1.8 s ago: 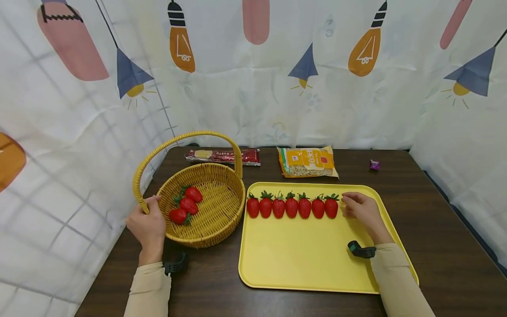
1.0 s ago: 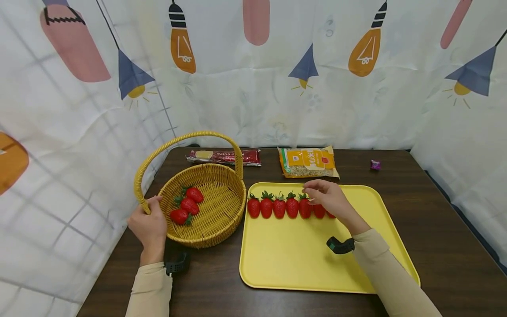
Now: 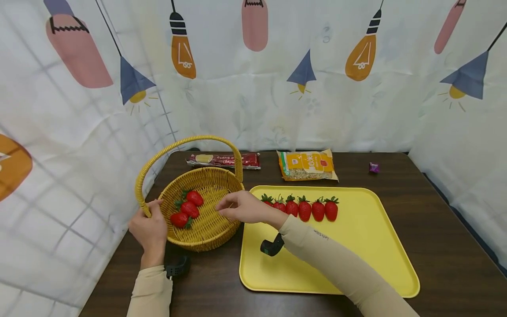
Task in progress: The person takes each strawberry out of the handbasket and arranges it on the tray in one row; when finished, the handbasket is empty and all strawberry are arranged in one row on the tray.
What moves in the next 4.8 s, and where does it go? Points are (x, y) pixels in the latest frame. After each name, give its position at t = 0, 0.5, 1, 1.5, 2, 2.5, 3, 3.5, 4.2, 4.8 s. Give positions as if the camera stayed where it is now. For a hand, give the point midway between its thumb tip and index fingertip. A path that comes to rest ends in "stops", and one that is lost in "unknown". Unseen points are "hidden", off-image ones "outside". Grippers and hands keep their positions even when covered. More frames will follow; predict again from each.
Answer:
red strawberry: (180, 219) (180, 219) (178, 219) (177, 220) (176, 226) (176, 230) (177, 230) (179, 225) (202, 212) (220, 203)
right hand: (209, 214) (184, 217) (167, 217) (166, 218) (166, 225) (164, 234) (165, 235) (163, 228) (190, 214) (203, 208)

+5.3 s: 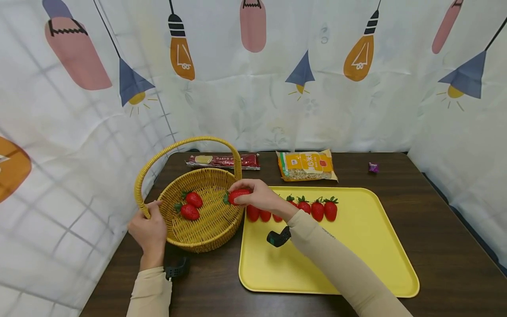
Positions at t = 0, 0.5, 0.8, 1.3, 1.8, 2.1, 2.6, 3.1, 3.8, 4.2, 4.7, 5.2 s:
red strawberry: (238, 197) (262, 194) (278, 194) (306, 194) (329, 192) (339, 197) (350, 201) (350, 209) (346, 209) stops
right hand: (223, 197) (249, 194) (267, 192) (296, 190) (321, 188) (332, 193) (343, 197) (344, 204) (341, 205) (342, 206) (340, 206) (350, 200)

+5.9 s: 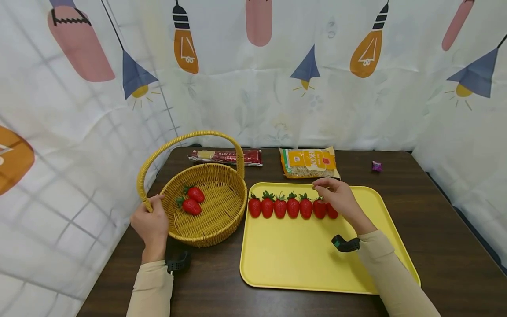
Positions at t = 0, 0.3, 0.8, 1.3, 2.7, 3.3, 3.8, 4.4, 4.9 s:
red strawberry: (191, 206) (191, 206) (191, 206) (191, 206) (191, 206) (191, 210) (189, 220) (193, 227) (200, 216)
right hand: (309, 187) (278, 188) (229, 195) (201, 196) (178, 190) (174, 207) (175, 222) (177, 231) (183, 218)

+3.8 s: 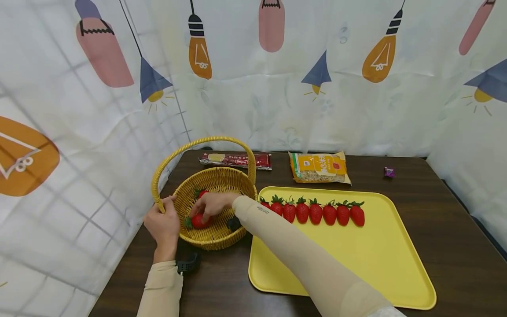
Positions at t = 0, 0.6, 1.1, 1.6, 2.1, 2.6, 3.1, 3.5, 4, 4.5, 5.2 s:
red strawberry: (200, 221) (203, 228) (210, 217) (221, 201) (239, 204) (263, 202) (296, 200) (315, 200) (344, 198) (365, 206) (378, 211)
right hand: (186, 222) (187, 231) (194, 218) (207, 201) (225, 202) (251, 200) (287, 196) (309, 197) (338, 195) (361, 201) (373, 207)

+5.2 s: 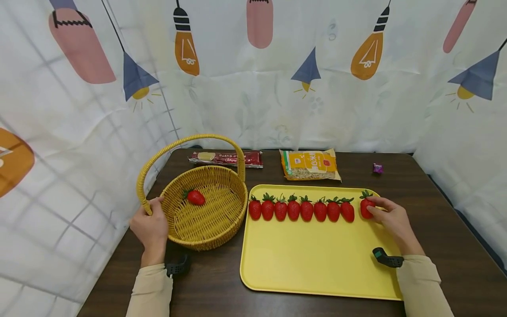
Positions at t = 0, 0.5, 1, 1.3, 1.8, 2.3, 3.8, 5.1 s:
right hand: (363, 203) (360, 206) (360, 207) (359, 208) (361, 207) (371, 199) (230, 192) (187, 189)

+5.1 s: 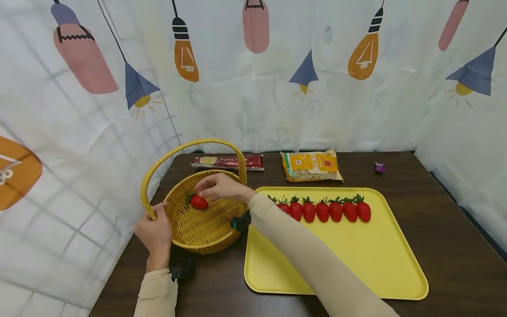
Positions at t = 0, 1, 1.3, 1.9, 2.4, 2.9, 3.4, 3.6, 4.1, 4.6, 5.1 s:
red strawberry: (199, 203) (199, 202) (198, 203) (203, 213) (203, 220) (201, 226) (203, 222) (207, 218) (232, 209) (274, 203) (309, 208)
right hand: (189, 193) (187, 195) (185, 202) (187, 214) (186, 225) (184, 230) (186, 226) (191, 222) (217, 207) (265, 202) (302, 204)

